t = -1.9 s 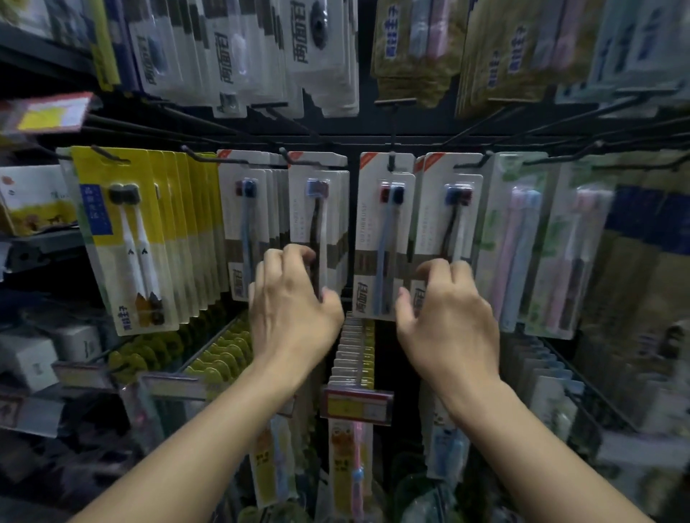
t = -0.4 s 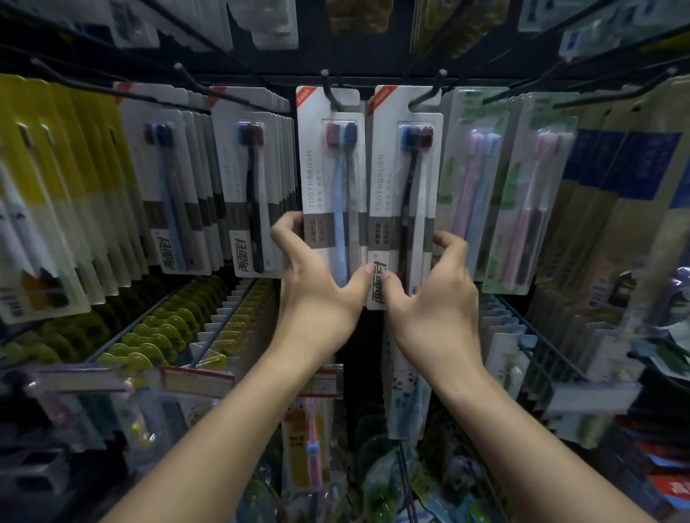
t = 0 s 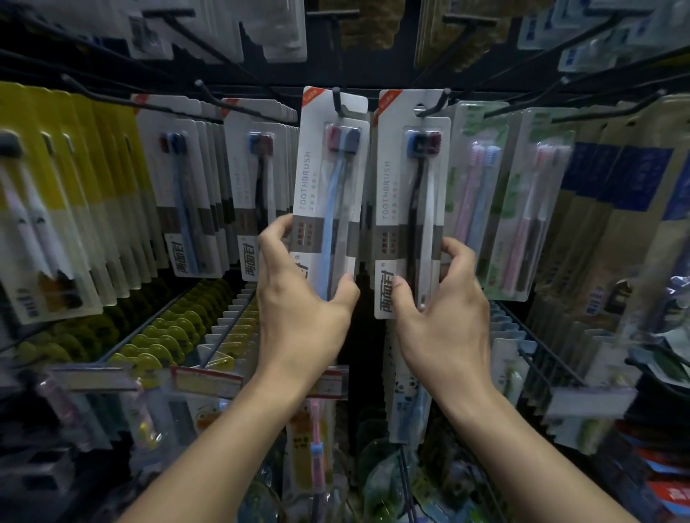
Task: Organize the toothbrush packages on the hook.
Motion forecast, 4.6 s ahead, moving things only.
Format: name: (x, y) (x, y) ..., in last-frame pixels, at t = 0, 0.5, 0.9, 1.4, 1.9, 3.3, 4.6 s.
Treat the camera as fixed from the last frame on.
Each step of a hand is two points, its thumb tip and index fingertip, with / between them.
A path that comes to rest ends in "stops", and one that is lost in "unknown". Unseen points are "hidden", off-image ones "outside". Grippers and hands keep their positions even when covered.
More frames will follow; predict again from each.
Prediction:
white pack with blue and grey toothbrushes: (329, 203) (321, 204) (307, 198) (252, 185) (143, 192) (54, 209) (65, 199)
white pack with black and white toothbrushes: (411, 205) (413, 209) (418, 211) (403, 199) (292, 206) (224, 219) (242, 214)
left hand: (351, 273)/(297, 218) (342, 283)/(277, 224) (324, 294)/(256, 228) (277, 292)/(202, 223) (185, 293)/(100, 230) (120, 287)/(31, 239) (133, 269)/(42, 227)
right hand: (394, 272)/(446, 233) (397, 285)/(445, 248) (401, 291)/(452, 254) (391, 290)/(442, 245) (309, 307)/(346, 246) (242, 298)/(280, 243) (242, 300)/(288, 242)

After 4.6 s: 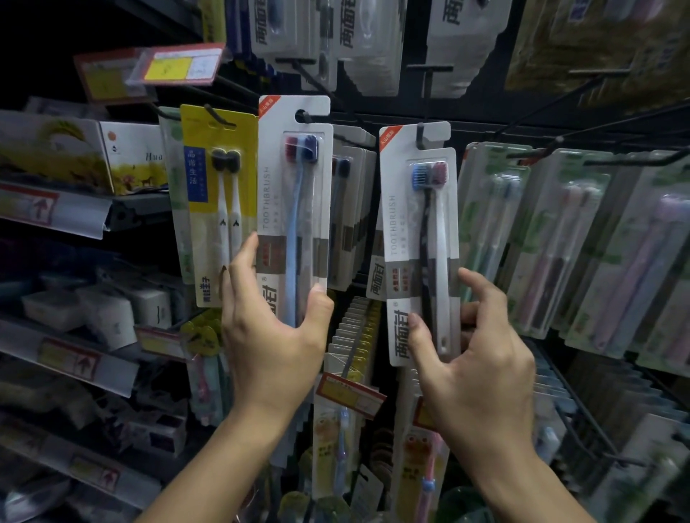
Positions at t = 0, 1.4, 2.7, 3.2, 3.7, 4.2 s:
white pack with blue and grey toothbrushes: (293, 216) (321, 205) (332, 202) (332, 196) (334, 197) (334, 211)
white pack with black and white toothbrushes: (420, 244) (408, 233) (402, 219) (407, 212) (409, 211) (405, 220)
left hand: (319, 280)/(253, 233) (332, 277)/(338, 222) (338, 262)/(343, 202) (343, 239)/(346, 171) (343, 251)/(344, 181) (382, 265)/(376, 228)
right hand: (404, 324)/(455, 275) (387, 311)/(400, 256) (386, 283)/(395, 214) (381, 258)/(410, 184) (379, 262)/(414, 195) (427, 288)/(468, 231)

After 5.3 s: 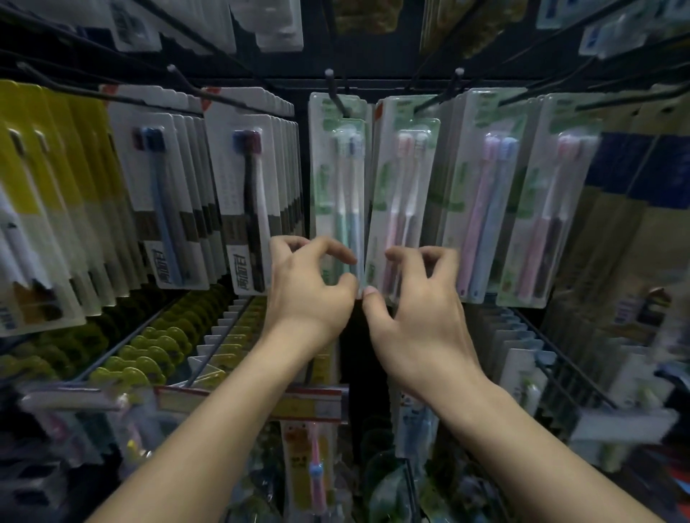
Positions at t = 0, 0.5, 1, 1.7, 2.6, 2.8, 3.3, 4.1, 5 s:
green pack with teal and blue toothbrushes: (339, 197) (337, 207) (324, 207) (320, 200) (300, 200) (296, 192) (306, 187) (425, 204) (472, 204)
green pack with pink and black toothbrushes: (403, 199) (404, 208) (412, 210) (415, 207) (436, 211) (440, 211) (454, 199) (559, 217) (593, 223)
left hand: (350, 270)/(353, 256) (318, 253)/(298, 222) (315, 247)/(288, 229) (328, 256)/(279, 230) (306, 284)/(242, 232) (299, 285)/(227, 234) (300, 291)/(227, 235) (422, 300)/(357, 232) (505, 284)/(433, 229)
right hand: (366, 284)/(387, 249) (393, 277)/(431, 249) (402, 274)/(438, 243) (405, 281)/(449, 236) (423, 305)/(465, 259) (429, 308)/(468, 259) (442, 317)/(487, 262) (536, 325)/(594, 276) (576, 319)/(632, 278)

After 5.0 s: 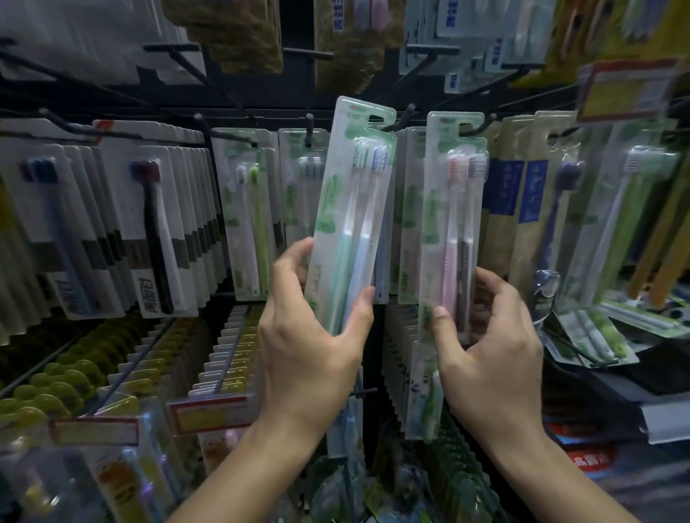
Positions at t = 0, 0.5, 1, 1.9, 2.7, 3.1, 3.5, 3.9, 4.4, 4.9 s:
green pack with teal and blue toothbrushes: (350, 219) (373, 219) (379, 218) (377, 207) (379, 207) (377, 207) (376, 208) stops
green pack with pink and black toothbrushes: (452, 229) (456, 231) (446, 227) (437, 222) (435, 217) (434, 218) stops
left hand: (371, 284)/(312, 242) (395, 278)/(343, 242) (401, 281)/(350, 217) (391, 268)/(387, 194) (401, 262)/(388, 188) (395, 268)/(383, 197) (395, 276)/(383, 204) (394, 282)/(380, 207) (386, 286)/(372, 217) (379, 290)/(366, 217)
right hand: (440, 308)/(478, 271) (443, 306)/(479, 270) (439, 301)/(480, 252) (431, 300)/(434, 236) (429, 298)/(431, 235) (423, 296)/(432, 234) (409, 294)/(423, 244) (415, 295)/(424, 255) (415, 275)/(446, 254) (422, 273)/(456, 241)

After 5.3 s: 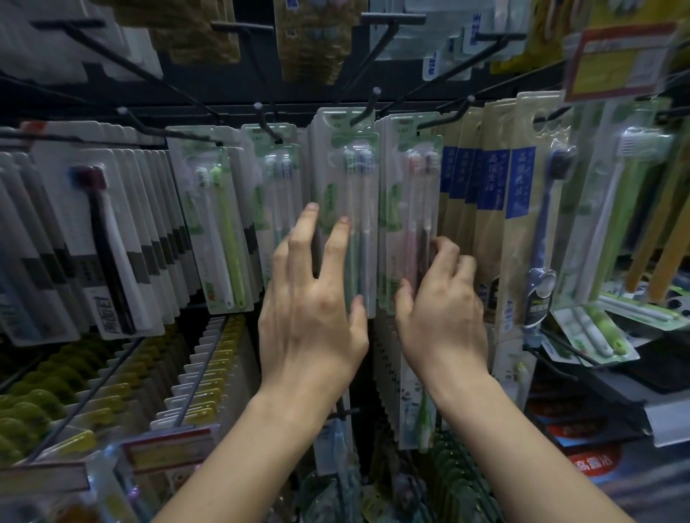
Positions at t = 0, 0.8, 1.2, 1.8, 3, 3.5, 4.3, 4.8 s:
green pack with white and lime toothbrushes: (212, 220) (212, 220) (212, 220) (212, 220) (211, 216) (205, 228) (188, 233) (177, 225)
green pack with teal and blue toothbrushes: (274, 211) (274, 211) (274, 211) (274, 211) (270, 215) (271, 226) (286, 229) (280, 227)
left hand: (354, 301)/(335, 222) (332, 311)/(311, 234) (314, 314)/(284, 242) (259, 290)/(238, 250) (229, 259)/(211, 243) (223, 260)/(175, 247) (207, 274)/(152, 253) (191, 277)/(132, 253)
right hand: (407, 277)/(440, 241) (411, 277)/(444, 244) (410, 281)/(444, 247) (340, 285)/(348, 256) (248, 279)/(261, 253) (254, 277)/(292, 231) (283, 298)/(313, 251) (288, 304)/(311, 253)

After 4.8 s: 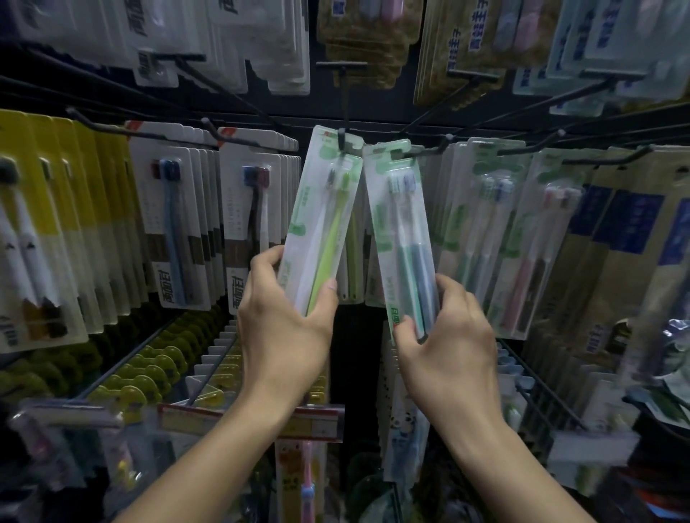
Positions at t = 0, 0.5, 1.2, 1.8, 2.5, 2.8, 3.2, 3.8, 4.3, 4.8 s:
green pack with white and lime toothbrushes: (321, 226) (306, 228) (312, 233) (427, 245) (500, 247) (491, 245) (473, 251) (475, 244) (481, 245) (491, 243)
green pack with teal and blue toothbrushes: (403, 239) (401, 238) (443, 233) (524, 241) (579, 258) (574, 261) (570, 269) (566, 267) (555, 260) (559, 254)
left hand: (333, 274)/(287, 245) (316, 288)/(269, 256) (309, 318)/(252, 267) (428, 329)/(362, 265) (516, 335)/(443, 270) (515, 331)/(438, 271) (504, 328)/(422, 271) (508, 305)/(439, 254) (508, 307)/(445, 247) (501, 318)/(455, 254)
right hand: (408, 312)/(434, 268) (410, 322)/(436, 275) (439, 341)/(475, 296) (492, 336)/(537, 301) (550, 345)/(595, 315) (551, 348)/(593, 315) (553, 349)/(589, 317) (540, 349)/(578, 319) (533, 336)/(574, 306) (527, 320)/(592, 273)

